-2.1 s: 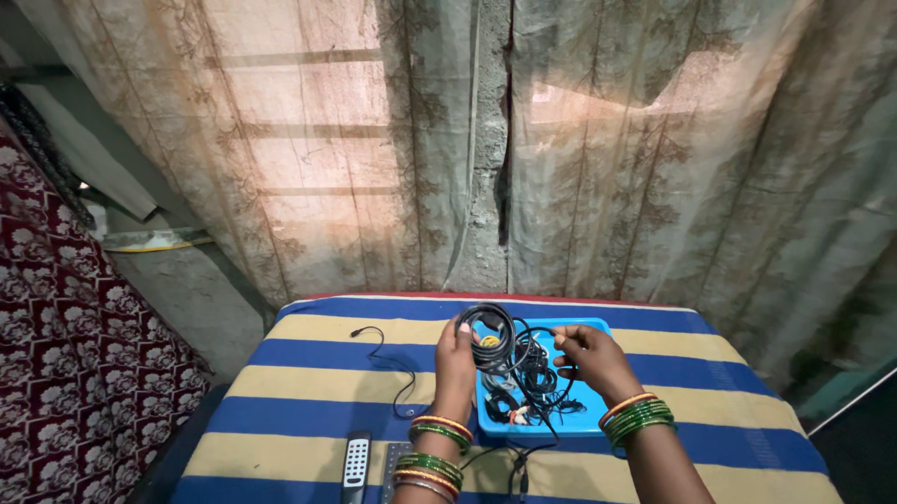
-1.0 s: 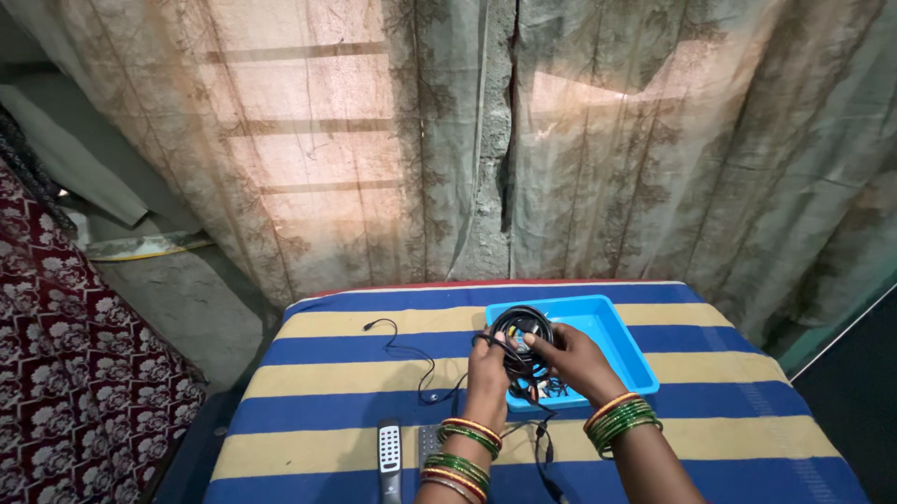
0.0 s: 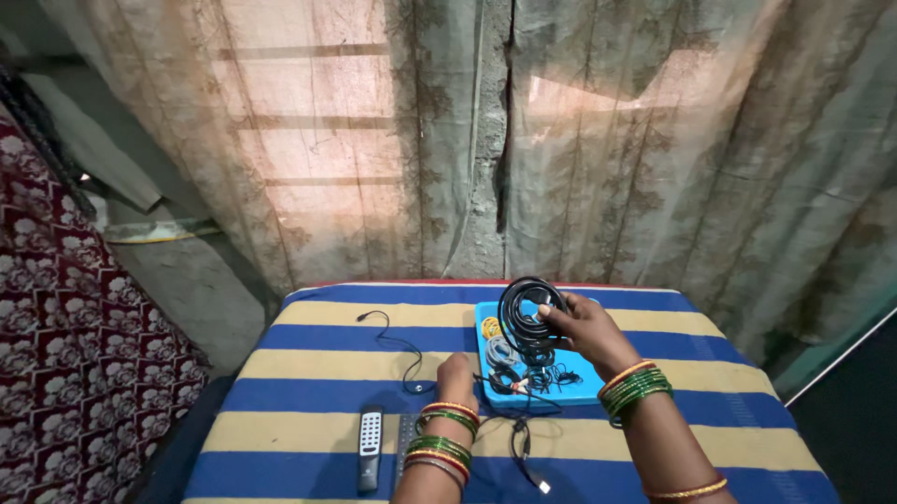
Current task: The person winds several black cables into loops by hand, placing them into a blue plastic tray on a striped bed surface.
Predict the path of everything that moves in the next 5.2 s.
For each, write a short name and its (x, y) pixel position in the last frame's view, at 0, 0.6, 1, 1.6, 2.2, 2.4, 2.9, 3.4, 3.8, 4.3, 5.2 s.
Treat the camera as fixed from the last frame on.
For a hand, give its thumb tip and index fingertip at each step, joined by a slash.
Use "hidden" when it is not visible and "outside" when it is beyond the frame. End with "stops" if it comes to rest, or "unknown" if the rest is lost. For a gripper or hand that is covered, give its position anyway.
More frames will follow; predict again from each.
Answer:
thick black coiled cable: (531, 312) (528, 307) (511, 300) (496, 296) (490, 304) (490, 302) (485, 310) (501, 319) (514, 317) (523, 320) (531, 321)
left hand: (462, 357)/(469, 366) (507, 296)/(512, 290) (489, 289)/(497, 284) (469, 291)/(480, 286) (466, 301)/(477, 299) (464, 300)/(475, 298) (461, 306)/(470, 299) (477, 313)/(483, 304) (491, 313)/(496, 300) (502, 315)/(505, 300) (510, 315)/(513, 299)
right hand: (542, 307)/(535, 305) (535, 303)/(531, 298) (534, 294)/(530, 287) (526, 346)/(524, 332) (528, 314)/(525, 325) (529, 323)/(525, 327) (533, 327)/(529, 321) (540, 318)/(537, 305) (545, 319)/(541, 299) (554, 324)/(543, 298) (554, 316)/(532, 289)

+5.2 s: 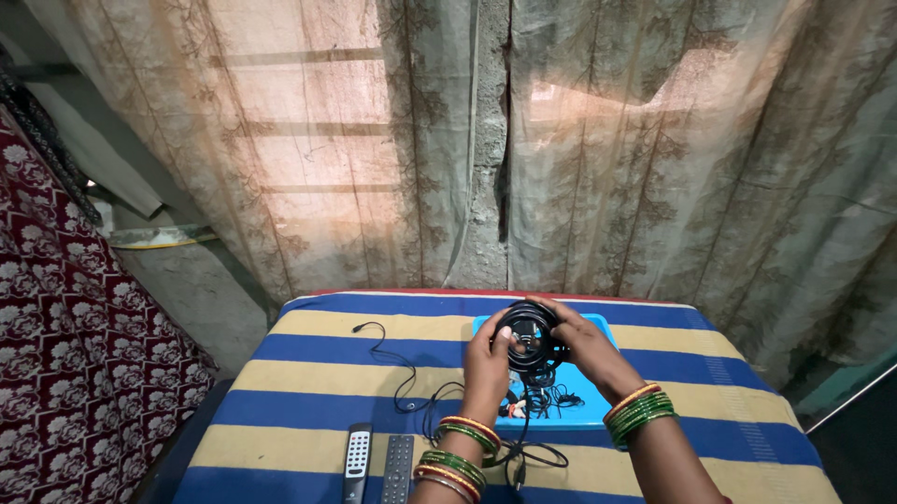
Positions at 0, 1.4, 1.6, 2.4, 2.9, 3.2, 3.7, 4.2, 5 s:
thick black coiled cable: (530, 336) (534, 333) (532, 332) (520, 312) (489, 305) (487, 317) (507, 334) (511, 339) (536, 326)
left hand: (508, 328)/(512, 311) (495, 302)/(501, 303) (485, 297)/(496, 305) (501, 305)/(506, 292) (466, 302)/(470, 290) (466, 310)/(469, 299) (483, 324)/(489, 312) (486, 330)/(498, 319) (513, 320)/(522, 304)
right hand: (554, 331)/(532, 301) (542, 316)/(526, 299) (541, 314)/(523, 298) (549, 299)/(542, 283) (524, 363)/(529, 354) (538, 338)/(539, 327) (546, 320)/(557, 301) (552, 321)/(557, 298) (554, 302)/(549, 292)

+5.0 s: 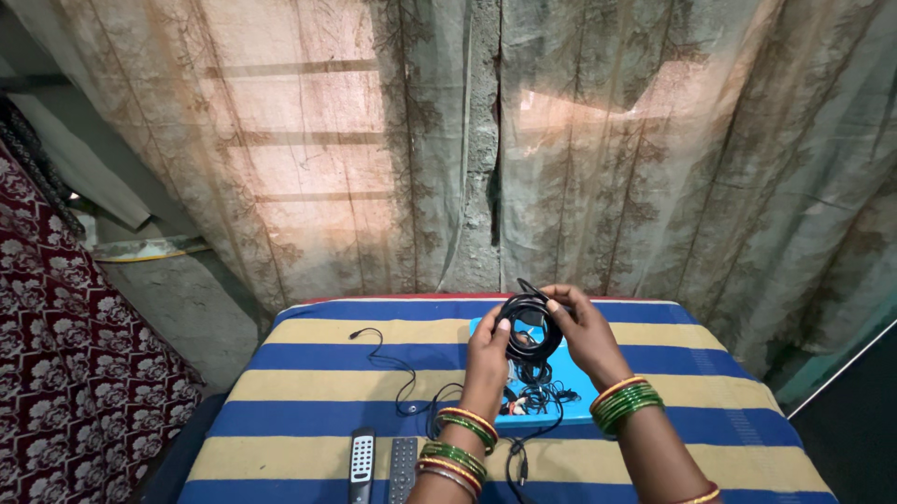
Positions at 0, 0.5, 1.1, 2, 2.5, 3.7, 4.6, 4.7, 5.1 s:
thick black coiled cable: (530, 326) (549, 329) (559, 311) (478, 304) (487, 330) (499, 363) (538, 371) (542, 373) (567, 372)
left hand: (507, 321)/(515, 306) (525, 302)/(510, 268) (531, 292)/(534, 284) (453, 292)/(462, 291) (459, 320)/(476, 325) (472, 350)/(485, 351) (519, 355)/(522, 343) (522, 357)/(521, 342) (551, 357)/(542, 341)
right hand: (547, 302)/(542, 293) (562, 295)/(551, 289) (574, 282)/(561, 281) (526, 346)/(531, 337) (528, 320)/(526, 314) (532, 337)/(529, 329) (547, 336)/(544, 338) (544, 340)/(547, 339) (564, 344)/(562, 337)

